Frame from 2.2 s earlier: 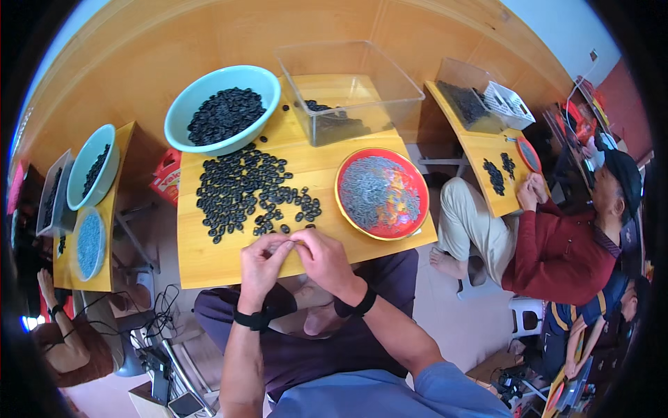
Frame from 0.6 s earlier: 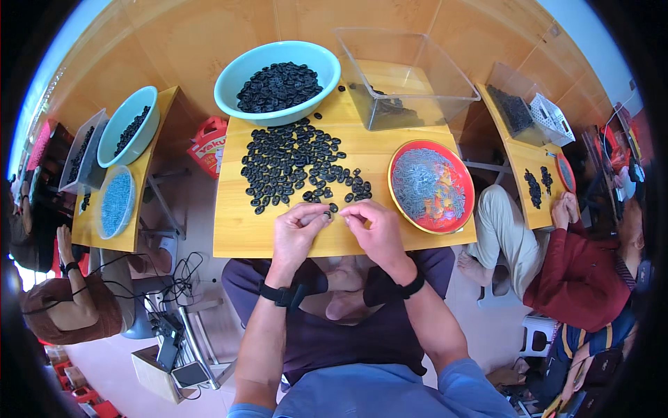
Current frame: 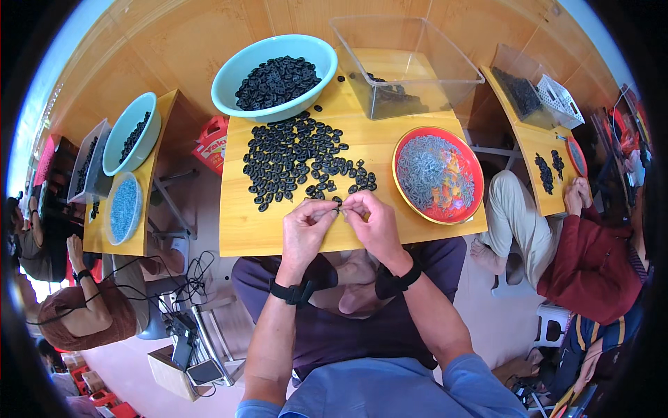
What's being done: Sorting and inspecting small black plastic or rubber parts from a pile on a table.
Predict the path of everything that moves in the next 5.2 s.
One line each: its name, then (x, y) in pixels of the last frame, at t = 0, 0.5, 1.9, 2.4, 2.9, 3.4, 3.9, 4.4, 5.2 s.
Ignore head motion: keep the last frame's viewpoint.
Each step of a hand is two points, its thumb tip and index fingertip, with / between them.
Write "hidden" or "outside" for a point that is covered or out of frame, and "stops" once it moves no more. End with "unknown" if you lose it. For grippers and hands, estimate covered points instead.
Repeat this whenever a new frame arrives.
black oval plastic shell: hidden hidden (357, 195) (354, 200) (339, 208) (339, 205) (347, 196) (340, 204) (346, 202)
right hand: (347, 210)/(348, 205) (345, 212)/(347, 206) (362, 198)/(364, 192) (359, 205)/(357, 195) (346, 212)/(341, 202) (342, 210)/(340, 202) (352, 199)/(350, 192) (344, 209)/(341, 200) (351, 204)/(348, 195)

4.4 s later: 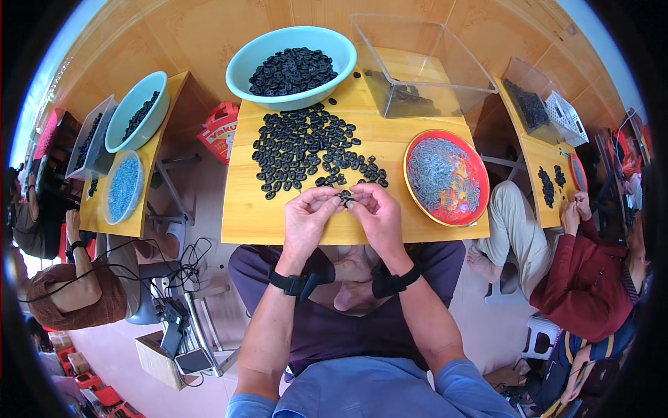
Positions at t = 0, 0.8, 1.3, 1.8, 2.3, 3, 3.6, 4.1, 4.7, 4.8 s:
black oval plastic shell: (349, 199) (354, 196) (349, 196) (349, 197) (349, 197) (351, 205) (350, 212) (348, 209) (362, 207) hidden
left hand: (335, 199)/(336, 190) (340, 199)/(340, 192) (342, 200)/(342, 194) (340, 198)/(341, 193) (341, 199)/(342, 195) (352, 212)/(351, 196) (356, 220)/(349, 206) (355, 215)/(347, 205) (351, 210)/(349, 193) (338, 201)/(337, 187)
right hand: (351, 204)/(350, 195) (359, 200)/(356, 190) (356, 198)/(352, 192) (355, 200)/(352, 192) (355, 199)/(352, 193) (359, 201)/(357, 189) (354, 207)/(356, 194) (353, 204)/(355, 197) (365, 201)/(363, 199) (361, 176)/(357, 172)

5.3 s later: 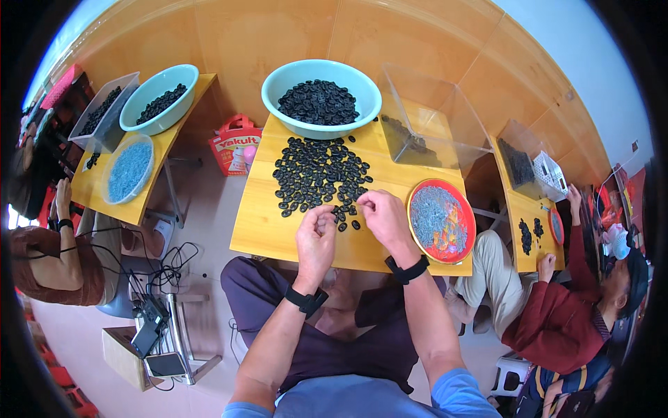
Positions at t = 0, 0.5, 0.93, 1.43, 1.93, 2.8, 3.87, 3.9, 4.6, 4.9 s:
small black plastic insert: hidden (356, 207) (355, 211) (347, 233) (341, 237) (345, 231) (347, 232) (347, 232) (345, 227) (347, 226)
left hand: (332, 218)/(332, 207) (338, 222)/(341, 215) (345, 226)/(346, 219) (350, 238)/(348, 229) (345, 240)/(348, 233) (343, 233)/(343, 229) (345, 235)/(346, 228) (344, 234)/(345, 227) (343, 231)/(343, 224) (345, 228)/(346, 220)
right hand: (366, 207)/(363, 201) (359, 210)/(361, 207) (360, 213)/(361, 209) (353, 229)/(351, 219) (347, 237)/(341, 225) (368, 247)/(367, 227) (448, 235)/(447, 235) (447, 235)/(447, 236) (439, 238)/(439, 237) (424, 230)/(425, 230)

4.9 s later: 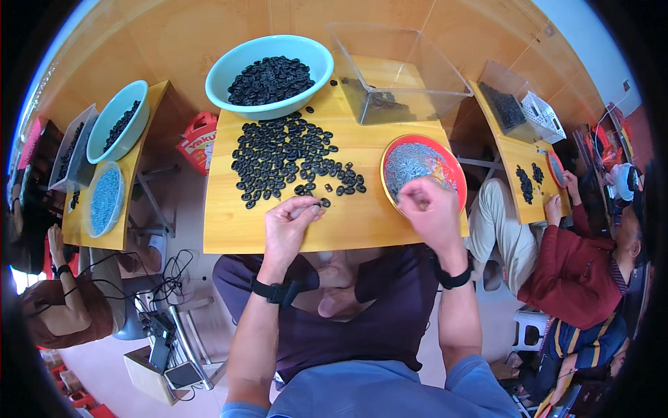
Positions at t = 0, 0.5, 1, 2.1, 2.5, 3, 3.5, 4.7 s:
small metal spring: (400, 199) (327, 206) (327, 208) (325, 209) (323, 210) hidden hidden hidden
right hand: (403, 196)/(404, 195) (331, 208)/(330, 203) (331, 209)/(332, 204) (332, 208)/(330, 207) (330, 207)/(330, 209) (333, 206)/(331, 202) (334, 206)/(334, 205) (325, 210)/(326, 208)

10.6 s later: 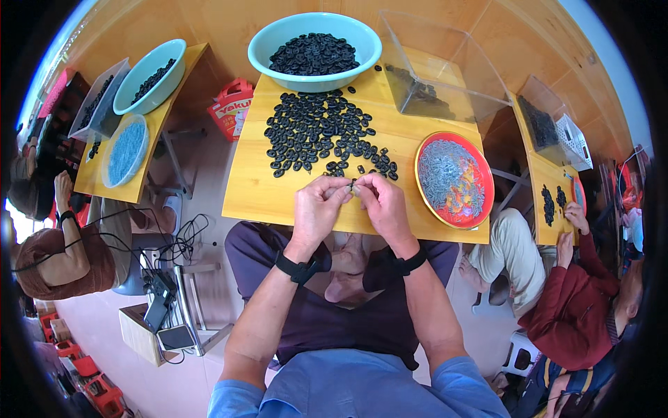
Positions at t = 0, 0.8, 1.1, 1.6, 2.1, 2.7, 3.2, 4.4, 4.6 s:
black oval plastic shell: (353, 185) (353, 184) (351, 183) (349, 182) (351, 181) (355, 181) (359, 182) (373, 174) (367, 181)
right hand: (358, 188)/(358, 186) (357, 189)/(358, 185) (357, 186)/(356, 186) (354, 181)/(355, 179) (356, 180)/(357, 174) (360, 179)/(360, 179) (360, 187)/(367, 179) (376, 180)/(374, 168) (371, 184)/(369, 172)

